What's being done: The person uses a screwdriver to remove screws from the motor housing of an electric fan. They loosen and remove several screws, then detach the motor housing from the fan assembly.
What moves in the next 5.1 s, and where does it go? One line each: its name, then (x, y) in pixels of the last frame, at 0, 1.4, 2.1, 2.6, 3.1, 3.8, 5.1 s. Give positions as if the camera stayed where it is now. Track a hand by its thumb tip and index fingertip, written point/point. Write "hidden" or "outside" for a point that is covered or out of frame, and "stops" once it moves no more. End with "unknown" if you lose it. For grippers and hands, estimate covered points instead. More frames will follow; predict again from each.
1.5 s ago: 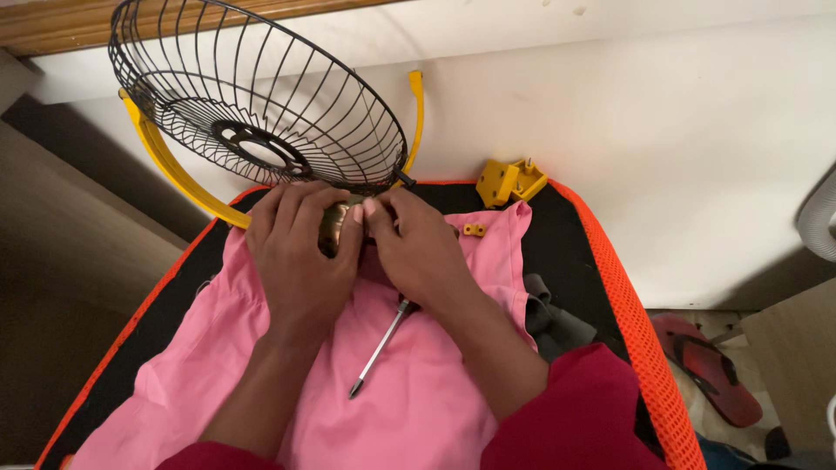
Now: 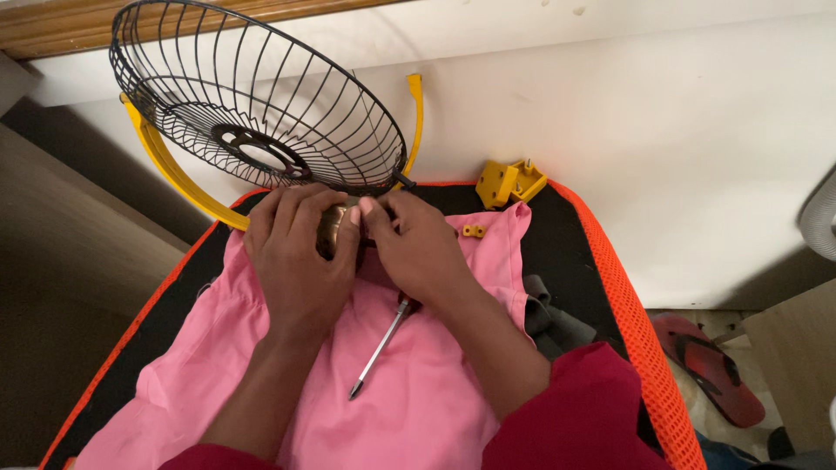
brass-colored metal fan motor: (336, 231) (335, 230) (335, 231) (334, 232) (333, 232) (325, 231) (318, 233)
left hand: (356, 213)/(343, 198) (357, 213)/(341, 198) (358, 215)/(342, 199) (357, 216)/(342, 199) (355, 217)/(340, 200) (319, 207)/(314, 196) (317, 207)/(310, 198)
right hand: (368, 207)/(376, 218) (365, 209)/(369, 208) (369, 207)/(379, 221) (367, 212)/(372, 211) (367, 226)/(371, 222) (409, 195)/(413, 197) (424, 230)/(433, 224)

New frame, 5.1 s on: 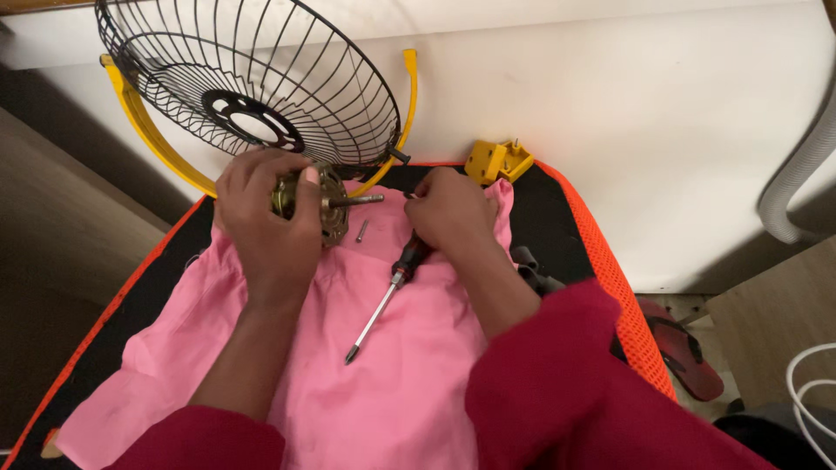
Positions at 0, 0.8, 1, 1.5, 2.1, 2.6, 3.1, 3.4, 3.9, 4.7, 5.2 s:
brass-colored metal fan motor: (311, 204) (302, 205) (300, 205) (303, 206) (295, 211) (295, 212) (293, 211) (294, 208) (294, 208) (299, 206) (303, 209)
black screw: (410, 196) (341, 181) hidden hidden hidden hidden hidden hidden hidden hidden hidden
left hand: (310, 178)/(303, 168) (293, 188)/(266, 162) (292, 191)/(260, 170) (297, 187)/(267, 168) (291, 193)/(225, 165) (293, 189)/(233, 168) (293, 192)/(242, 173) (298, 187)/(222, 178) (299, 187)/(260, 183) (330, 202)/(259, 182) (320, 200)/(269, 183)
right hand: (413, 207)/(421, 202) (357, 190)/(351, 166) (348, 191)/(343, 176) (378, 184)/(379, 179) (357, 246)/(366, 218) (372, 228)/(369, 220) (360, 246)/(372, 233) (371, 193)/(356, 184) (339, 222)/(345, 214) (345, 215)/(352, 214) (372, 235)/(372, 222)

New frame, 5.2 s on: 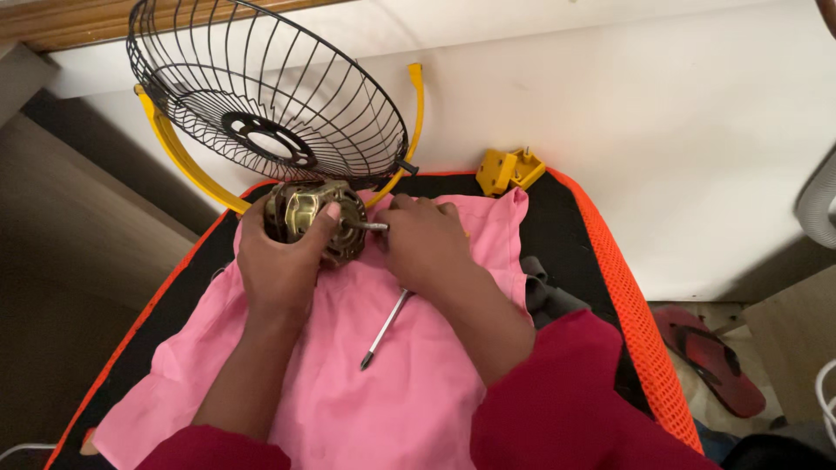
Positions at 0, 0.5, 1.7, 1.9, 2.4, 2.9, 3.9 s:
brass-colored metal fan motor: (316, 221) (309, 223) (293, 222) (303, 226) (314, 225) (329, 227) (328, 230)
left hand: (332, 212)/(285, 196) (323, 209)/(275, 195) (262, 198)/(257, 193) (262, 191)/(272, 186) (268, 180)/(302, 179) (301, 191)/(312, 177) (319, 201)/(322, 183)
right hand: (384, 244)/(385, 232) (397, 235)/(396, 225) (402, 219)/(399, 210) (397, 200)/(385, 193) (370, 195)/(367, 178) (362, 188)/(360, 178) (360, 198)/(354, 165)

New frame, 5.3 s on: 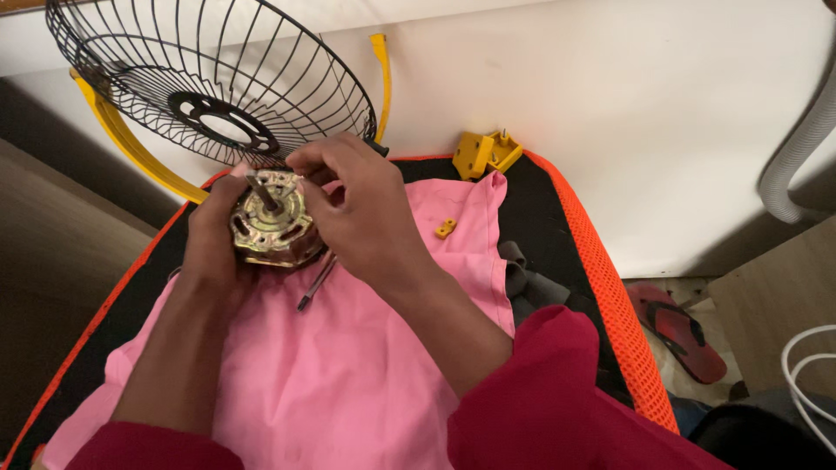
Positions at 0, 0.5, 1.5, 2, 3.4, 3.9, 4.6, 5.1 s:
brass-colored metal fan motor: (276, 222) (291, 227) (304, 229) (286, 217) (305, 229) (305, 232) (309, 235) (329, 217)
silver screw: hidden (302, 171) (300, 167) hidden (287, 158) hidden hidden (293, 163)
left hand: (239, 174)/(269, 174) (202, 161)/(284, 151) (264, 168)/(286, 171) (242, 167)/(275, 165) (282, 180)/(293, 170) (282, 188)/(287, 168) (291, 182)/(297, 173) (292, 177)/(298, 173)
right hand: (300, 186)/(296, 162) (308, 171)/(309, 144) (312, 155)/(317, 139) (258, 151)/(244, 127) (287, 147)/(292, 133) (277, 160)/(286, 137) (285, 156)/(284, 148) (365, 132)/(376, 129)

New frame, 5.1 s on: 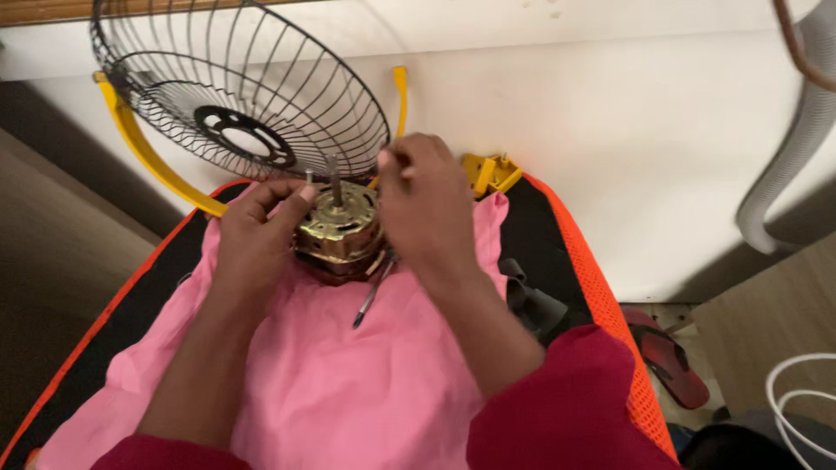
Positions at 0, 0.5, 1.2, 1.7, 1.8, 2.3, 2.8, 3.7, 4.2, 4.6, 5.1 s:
brass-colored metal fan motor: (340, 232) (342, 233) (344, 234) (351, 235) (351, 235) (341, 237) (279, 255) (309, 258) (309, 257) (311, 239) (308, 239)
screwdriver with dark handle: (380, 278) (387, 264) (428, 217) (454, 219) (438, 220) (414, 263) (371, 300) (389, 174) (380, 180) (385, 181) (385, 194)
left hand: (308, 193)/(313, 189) (311, 198)/(313, 194) (306, 193)/(315, 185) (320, 196)/(324, 187) (320, 196)/(325, 186) (307, 203)/(319, 188) (303, 195)/(318, 218) (338, 199)/(359, 219) (353, 191)/(360, 222) (292, 174)/(321, 180) (299, 182)/(320, 184)
right hand: (383, 156)/(391, 153) (397, 200)/(434, 187) (486, 158)/(477, 148) (434, 145)/(441, 144) (400, 157)/(412, 149) (373, 186)/(382, 210) (329, 223)/(344, 224) (369, 203)/(394, 187) (364, 199)/(391, 184) (369, 208)/(395, 197) (368, 216)/(383, 205)

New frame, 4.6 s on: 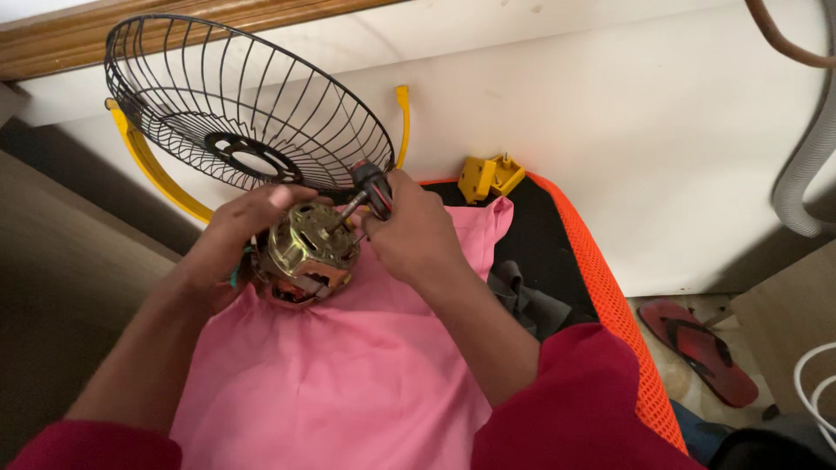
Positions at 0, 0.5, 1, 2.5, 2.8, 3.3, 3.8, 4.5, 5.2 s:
brass-colored metal fan motor: (306, 253) (304, 254) (317, 252) (310, 258) (290, 261) (276, 261) stops
screwdriver with dark handle: (376, 192) (376, 204) (389, 214) (429, 260) (430, 241) (422, 220) (429, 217) (426, 219) (420, 209)
left hand: (283, 193)/(314, 196) (290, 200)/(314, 199) (317, 244)/(328, 201) (277, 227)/(296, 212) (262, 224)/(274, 216) (251, 224)/(264, 214) (247, 216)/(263, 214) (244, 219)/(262, 212) (231, 219)/(253, 208)
right hand: (360, 220)/(386, 208) (358, 228)/(374, 216) (366, 232)/(375, 219) (408, 193)/(405, 201) (448, 194)/(484, 167) (451, 184)/(494, 169) (459, 189)/(504, 176) (456, 190)/(504, 177) (448, 182)/(498, 166)

